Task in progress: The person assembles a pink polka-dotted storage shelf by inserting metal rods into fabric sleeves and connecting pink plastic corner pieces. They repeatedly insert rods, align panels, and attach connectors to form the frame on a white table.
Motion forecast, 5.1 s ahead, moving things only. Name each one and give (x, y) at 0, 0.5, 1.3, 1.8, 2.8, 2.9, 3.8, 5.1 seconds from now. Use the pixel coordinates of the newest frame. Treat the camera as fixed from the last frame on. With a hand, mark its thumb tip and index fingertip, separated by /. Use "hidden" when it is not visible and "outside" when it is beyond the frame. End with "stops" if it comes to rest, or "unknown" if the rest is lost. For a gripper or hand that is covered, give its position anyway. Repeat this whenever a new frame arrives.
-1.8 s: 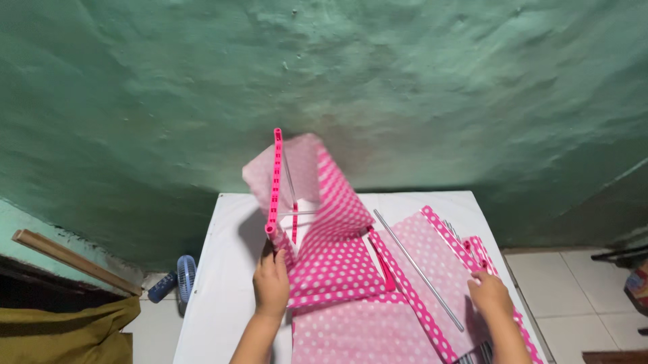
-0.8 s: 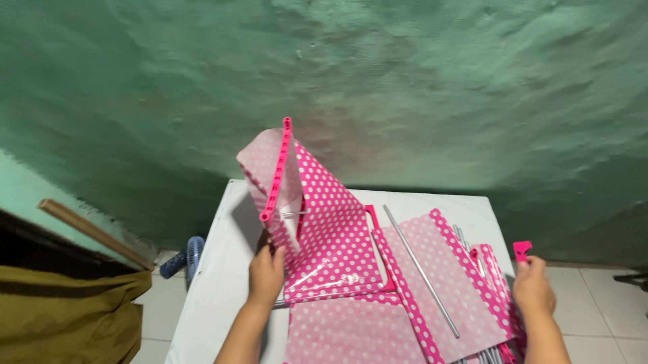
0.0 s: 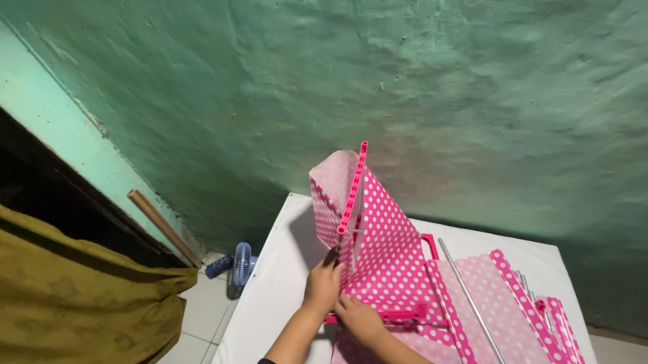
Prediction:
pink polka-dot fabric shelf frame: (373, 238) (411, 225) (422, 222) (430, 223) (433, 216) (431, 217) (415, 228) (397, 221)
pink plastic connector bar: (377, 317) (515, 293) (503, 284) (483, 278) (473, 277) (473, 277) (477, 317) (491, 219)
left hand: (341, 264)/(339, 248) (347, 261)/(345, 245) (349, 255)/(341, 235) (383, 263)/(389, 239) (445, 269)/(453, 252) (440, 260)/(446, 246) (445, 285)/(451, 272) (448, 287)/(447, 270)
right hand: (342, 317)/(338, 308) (497, 282)/(502, 280) (488, 280)/(498, 283) (469, 278)/(479, 277) (460, 279)/(469, 272) (460, 279)/(469, 274) (502, 286)/(494, 276) (467, 187)/(475, 175)

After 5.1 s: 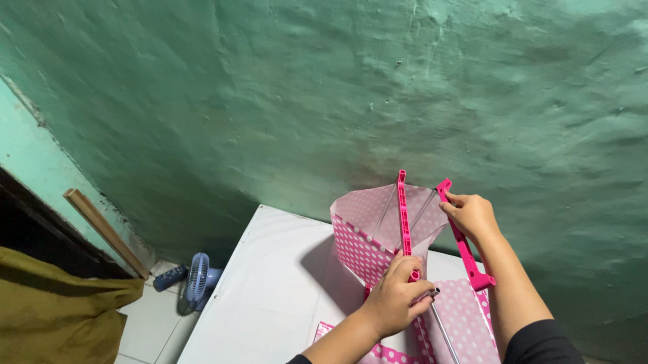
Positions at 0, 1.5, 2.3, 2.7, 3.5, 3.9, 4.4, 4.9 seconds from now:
pink plastic connector bar: (461, 237) (442, 236) (442, 236) (437, 238) (437, 229) (441, 237) (448, 239) (451, 245)
left hand: (430, 304)/(430, 288) (427, 299)/(429, 286) (424, 297)/(427, 283) (430, 300)/(427, 287) (431, 294)/(427, 282) (424, 300)/(422, 289) (427, 279)/(421, 274) (431, 284)/(424, 276)
right hand: (441, 205)/(448, 195) (434, 206)/(438, 202) (436, 207)/(440, 205) (429, 206)/(435, 206) (403, 226)/(415, 204) (441, 160)/(453, 178) (426, 172)/(431, 196) (437, 171)/(434, 191)

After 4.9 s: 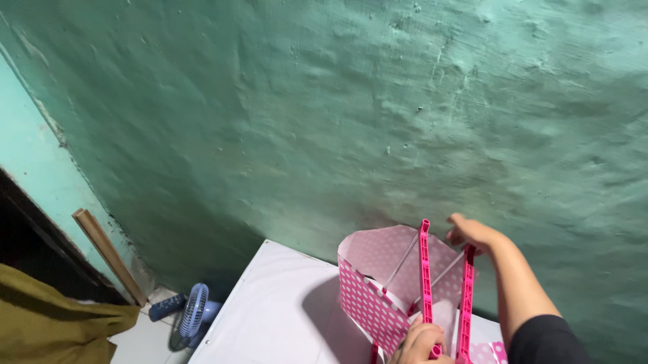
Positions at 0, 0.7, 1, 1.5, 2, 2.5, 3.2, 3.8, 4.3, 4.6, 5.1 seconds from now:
pink polka-dot fabric shelf frame: (399, 283) (404, 281) (405, 279) (425, 297) (423, 292) (417, 289) (418, 286) stops
pink plastic connector bar: (467, 301) (470, 311) (472, 294) (519, 315) (517, 302) (518, 302) (520, 298) (506, 290) (518, 294) (521, 296) (532, 301)
left hand: (445, 353)/(438, 342) outside/(443, 357) outside/(443, 351) (362, 322)/(380, 303) (345, 309)/(339, 277) (334, 302)/(325, 275) (334, 302)/(327, 275) (351, 304)/(339, 276) (342, 299)/(336, 272) (341, 298)/(336, 270) (330, 310)/(321, 292)
right hand: (452, 219)/(449, 239) (453, 212)/(449, 238) (454, 280)/(496, 266) (500, 338)/(511, 313) (506, 323)/(508, 290) (499, 321)/(507, 291) (510, 329)/(509, 301) (503, 318)/(521, 295) (512, 320)/(525, 295) (503, 316)/(523, 315) (521, 333)/(529, 310)

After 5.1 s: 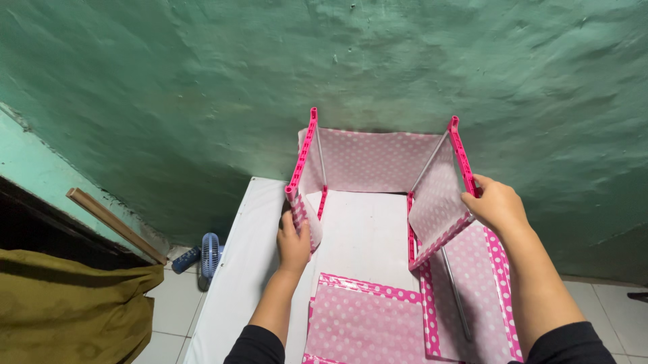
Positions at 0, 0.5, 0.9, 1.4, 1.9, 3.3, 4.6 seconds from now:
pink plastic connector bar: (464, 164) (450, 163) (445, 164) stops
silver metal rod: (455, 284) (455, 284) (455, 284) (455, 284) (455, 284) (408, 301) (417, 319)
left hand: (306, 221)/(295, 209) (311, 225)/(306, 213) (317, 225)/(302, 200) (318, 229)/(294, 203) (309, 245)/(287, 218) (318, 312)/(303, 286) (313, 313)/(309, 312)
right hand: (464, 196)/(472, 178) (450, 210)/(461, 187) (437, 216)/(453, 189) (431, 222)/(466, 188) (479, 301)/(482, 303) (446, 356)/(449, 352) (416, 363)/(425, 352)

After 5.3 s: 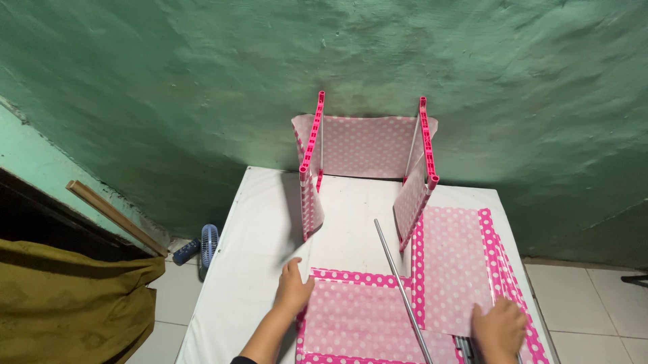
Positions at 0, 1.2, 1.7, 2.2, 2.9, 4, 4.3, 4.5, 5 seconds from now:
pink polka-dot fabric panel: (460, 273) (532, 312) (357, 314) (354, 312) (354, 291) (351, 297) (350, 300) (348, 302) (391, 312)
silver metal rod: hidden hidden (463, 261) (465, 267) (522, 266) (513, 299) (516, 306) (525, 318) (423, 291)
left hand: (311, 279)/(298, 258) (369, 298)/(358, 254) (321, 281)/(321, 281) (306, 268)/(312, 275) (285, 257)/(298, 263) (280, 259)/(294, 266) (281, 261)/(296, 269) (282, 262)/(295, 270) (323, 265)/(327, 276)
right hand: (475, 307)/(503, 301) (597, 345)/(592, 335) (475, 302)/(476, 301) (475, 307)/(488, 299) (537, 321)/(528, 310) (576, 346)/(572, 331) (587, 348)/(577, 339) (588, 351)/(588, 339) (493, 328)/(494, 292)

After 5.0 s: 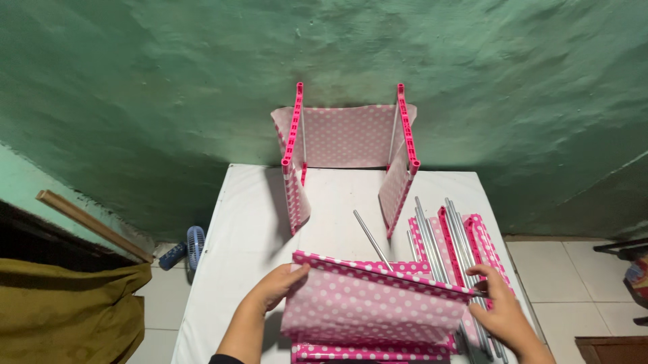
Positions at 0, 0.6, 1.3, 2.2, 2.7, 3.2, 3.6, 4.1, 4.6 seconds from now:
pink polka-dot fabric panel: (377, 301) (358, 314) (347, 319) (351, 317) (353, 318) (353, 307) (343, 297) (343, 296) (350, 303)
silver metal rod: (405, 278) (361, 280) (347, 277) stops
silver metal rod: hidden hidden hidden (457, 269) (463, 274) (481, 260) (496, 305) (488, 300) (528, 327)
left hand: (307, 263)/(312, 274) (299, 274)/(307, 283) (280, 291)/(275, 309) (283, 295)/(289, 308) (290, 316)/(291, 327) (286, 318)/(291, 311) (278, 314)/(285, 308) (278, 315)/(286, 308) (282, 318)/(287, 304)
right hand: (473, 306)/(472, 272) (442, 302)/(434, 277) (463, 296)/(474, 290) (452, 319)/(460, 312) (468, 302)/(463, 298) (505, 295)/(495, 290) (549, 328)/(540, 323) (548, 318)/(539, 315) (564, 327)/(560, 327)

